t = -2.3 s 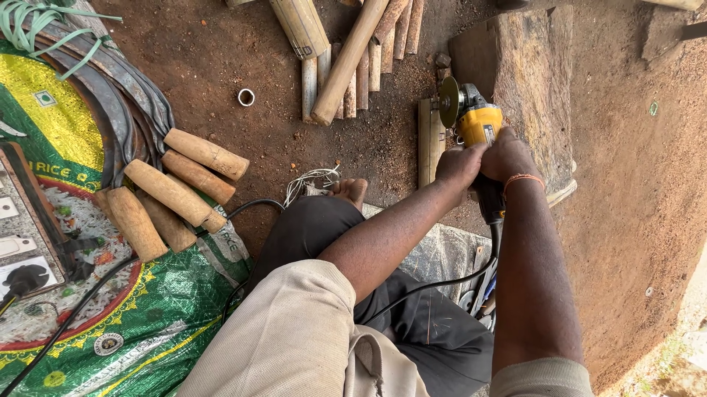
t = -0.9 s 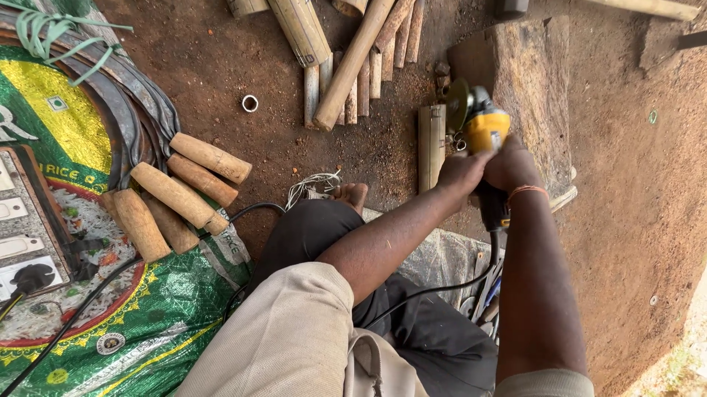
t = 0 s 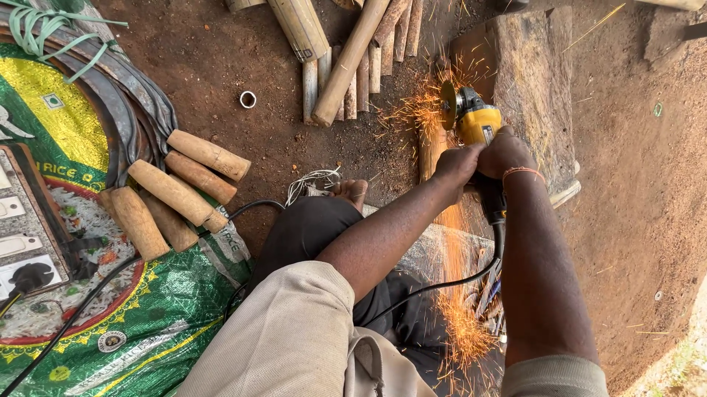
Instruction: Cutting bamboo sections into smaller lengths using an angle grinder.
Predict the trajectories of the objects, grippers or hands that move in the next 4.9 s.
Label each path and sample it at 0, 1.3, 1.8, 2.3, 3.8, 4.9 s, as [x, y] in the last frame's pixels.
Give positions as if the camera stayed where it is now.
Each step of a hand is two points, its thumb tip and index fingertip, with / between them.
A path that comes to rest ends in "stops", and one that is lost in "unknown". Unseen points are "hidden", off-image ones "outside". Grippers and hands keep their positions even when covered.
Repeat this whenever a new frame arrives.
yellow angle grinder: [484, 144] [483, 244] stops
left hand: [483, 144]/[485, 157] [494, 250]/[481, 254] stops
right hand: [482, 161]/[503, 142] [472, 268]/[496, 237] [476, 269]/[499, 238] [476, 268]/[500, 241] stops

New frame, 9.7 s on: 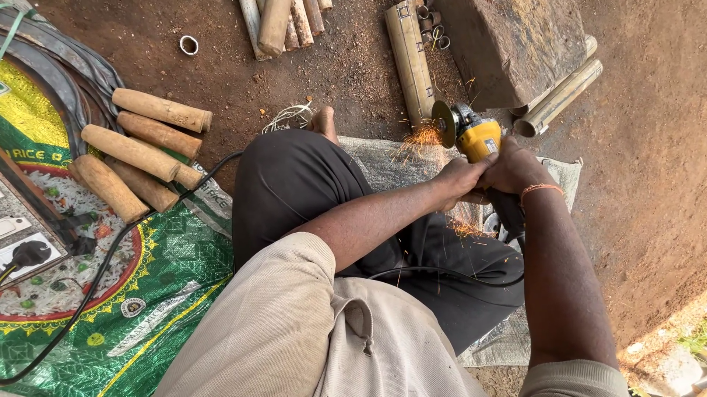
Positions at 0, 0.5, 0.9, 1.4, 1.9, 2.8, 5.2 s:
yellow angle grinder: [486, 158] [487, 158] [488, 161] [486, 159] [500, 166] [603, 352] [583, 257]
bamboo section with black markings: [412, 67] [412, 67] [412, 67] [412, 67] [412, 67] [412, 67] [452, 58]
left hand: [493, 155]/[488, 175] [491, 158]/[493, 169] [495, 162]/[493, 178] [489, 156]/[491, 176] [503, 169]/[498, 182] [451, 187]/[438, 160] [444, 79]/[473, 79]
right hand: [484, 182]/[508, 152] [479, 188]/[504, 154] [484, 185]/[508, 152] [481, 176]/[507, 151] [488, 184]/[515, 160] [605, 369]/[611, 313] [600, 279]/[588, 246]

